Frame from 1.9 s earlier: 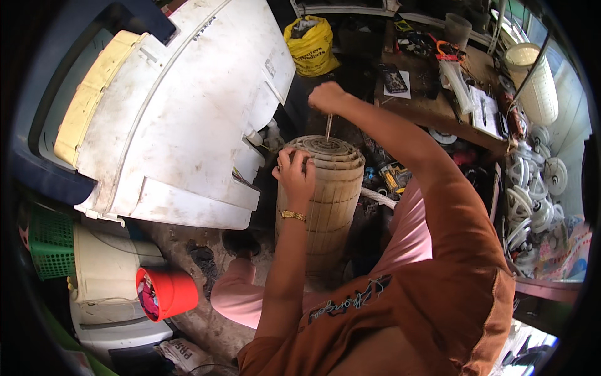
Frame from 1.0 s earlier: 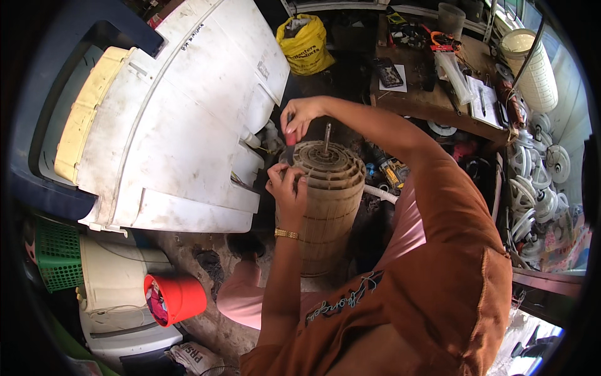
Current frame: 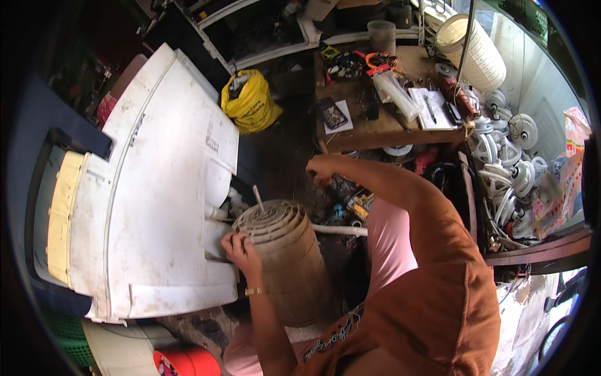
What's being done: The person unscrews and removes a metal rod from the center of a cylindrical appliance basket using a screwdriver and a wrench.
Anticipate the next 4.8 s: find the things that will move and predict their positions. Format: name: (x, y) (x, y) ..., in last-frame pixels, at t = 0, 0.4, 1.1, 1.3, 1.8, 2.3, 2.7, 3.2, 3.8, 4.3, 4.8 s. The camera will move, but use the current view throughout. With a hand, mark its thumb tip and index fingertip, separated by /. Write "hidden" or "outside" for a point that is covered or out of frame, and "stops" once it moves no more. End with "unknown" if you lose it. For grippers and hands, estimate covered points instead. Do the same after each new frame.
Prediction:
beige spin basket with metal shaft: (284, 256) (282, 253) (274, 241) (271, 245) (269, 234) (269, 232) (268, 237) (269, 237) (269, 241) (266, 249) (266, 268)
left hand: (246, 240)/(245, 238) (240, 242)/(241, 239) (244, 250)/(238, 246) (243, 261)/(235, 255) (246, 253)/(236, 248) (247, 253)/(237, 247) (246, 259)/(236, 248) (244, 256)/(236, 247) (240, 258)/(235, 251) (238, 268)/(235, 262) (237, 293)/(235, 290)
right hand: (315, 180)/(311, 177) (312, 124)/(309, 122) (341, 66)/(342, 65) (334, 70)/(334, 69) (328, 70)/(332, 68) (338, 66)/(341, 65) (334, 66)/(339, 64) (335, 65)/(339, 64) (337, 55)/(343, 52) (332, 63)/(331, 62) (334, 59)/(335, 59)

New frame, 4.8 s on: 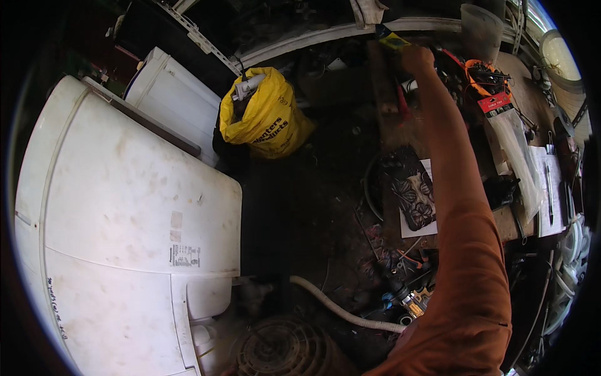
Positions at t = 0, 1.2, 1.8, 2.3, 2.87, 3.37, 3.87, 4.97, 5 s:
beige spin basket with metal shaft: (286, 352) (284, 353) (302, 373) outside outside outside outside stops
small tan piece of sandpaper: hidden hidden hidden (504, 163) outside outside outside outside outside
left hand: outside/(249, 375) outside outside outside outside outside outside stops
right hand: (400, 54)/(401, 53) (398, 53)/(401, 54) outside (494, 153)/(489, 151) outside outside outside outside outside

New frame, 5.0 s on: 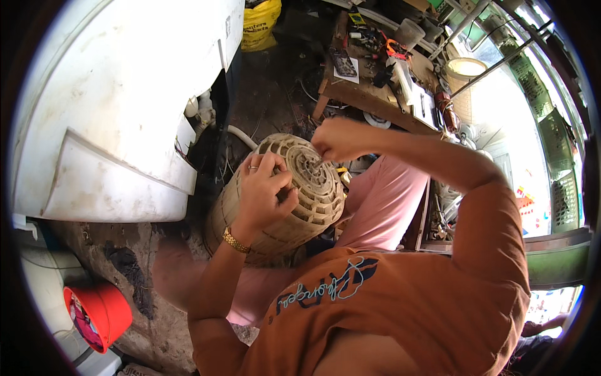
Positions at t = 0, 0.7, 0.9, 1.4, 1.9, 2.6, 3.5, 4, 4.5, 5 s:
beige spin basket with metal shaft: (280, 196) (301, 171) (302, 164) (297, 164) (294, 168) (291, 169) (291, 157) (290, 141) stops
small black bottle: (380, 79) (380, 79) (380, 81) (347, 92) (343, 90) (354, 90) (383, 77) stops
small tan piece of sandpaper: (321, 155) (365, 118) (373, 111) (389, 98) stops
left hand: (292, 194)/(283, 193) (294, 150)/(284, 149) (299, 144)/(291, 142) (299, 130)/(290, 129) (300, 127)/(293, 128) (291, 127)/(283, 125) (273, 135)/(262, 136) (272, 131)/(251, 138) (276, 128)/(252, 141) (279, 142)/(259, 150)
right hand: (328, 158)/(326, 156) (387, 74)/(399, 76) (376, 76)/(393, 79) (352, 103)/(350, 88) (349, 109)/(345, 100) (358, 92)/(365, 82) (375, 95)/(381, 92) (329, 117)/(330, 113) (333, 123)/(334, 119) (331, 124)/(334, 121)

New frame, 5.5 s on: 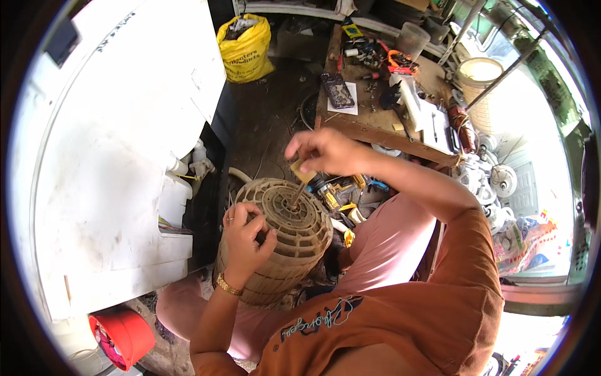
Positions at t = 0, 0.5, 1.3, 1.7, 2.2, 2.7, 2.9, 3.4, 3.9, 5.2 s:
small tan piece of sandpaper: (303, 170) (306, 185) (302, 200) (315, 189) (305, 201) (311, 200) (311, 201) (315, 200) (315, 205) (319, 204)
left hand: (273, 233)/(263, 234) (273, 234)/(265, 233) (277, 233)/(269, 231) (280, 232)/(272, 230) (281, 234)/(273, 232) stops
right hand: (304, 167)/(299, 160) (309, 190)/(306, 183) (307, 202)/(311, 200) (314, 196)/(319, 196) (309, 206)/(313, 202) (312, 204)/(314, 203) (312, 206)/(315, 204) (317, 208)/(321, 205) stops

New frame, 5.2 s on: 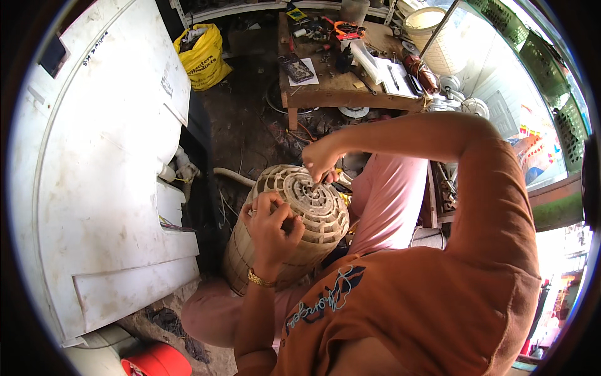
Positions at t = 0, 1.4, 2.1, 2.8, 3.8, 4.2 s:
beige spin basket with metal shaft: (289, 226) (297, 222) stops
small tan piece of sandpaper: (318, 178) (308, 168) (315, 155) (312, 163) (315, 162) (312, 168)
left hand: (299, 221)/(290, 222) (285, 209)/(276, 213) (287, 202)/(277, 205) (289, 206)/(280, 207) (291, 210)/(282, 212) (292, 211)/(284, 212)
right hand: (318, 179)/(324, 176) (311, 173)/(307, 166) (317, 165)/(316, 159) (315, 170)/(317, 166) (319, 162)/(322, 162) (319, 169)/(319, 169)

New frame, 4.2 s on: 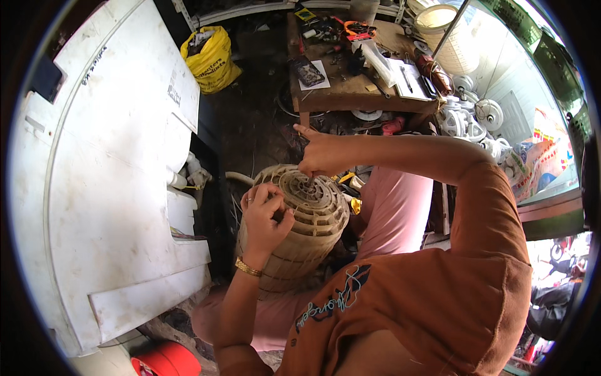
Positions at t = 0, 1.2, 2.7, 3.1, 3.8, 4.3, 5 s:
beige spin basket with metal shaft: (294, 224) (293, 233) (292, 229) (289, 224) (302, 234) (304, 225) (299, 218)
small tan piece of sandpaper: (311, 174) (326, 174) (326, 143) (294, 150) (320, 167) (341, 161) (337, 158)
left hand: (289, 215)/(282, 215) (292, 227)/(286, 225) (278, 210)/(270, 213) (269, 193)/(262, 198) (282, 207)/(269, 208) (300, 191)/(289, 169) (301, 200)/(300, 192)
right hand: (318, 176)/(318, 175) (321, 181)/(321, 178) (322, 133)/(318, 134) (295, 139)/(294, 139) (324, 165)/(316, 156) (342, 159)/(339, 151) (343, 167)/(337, 161)

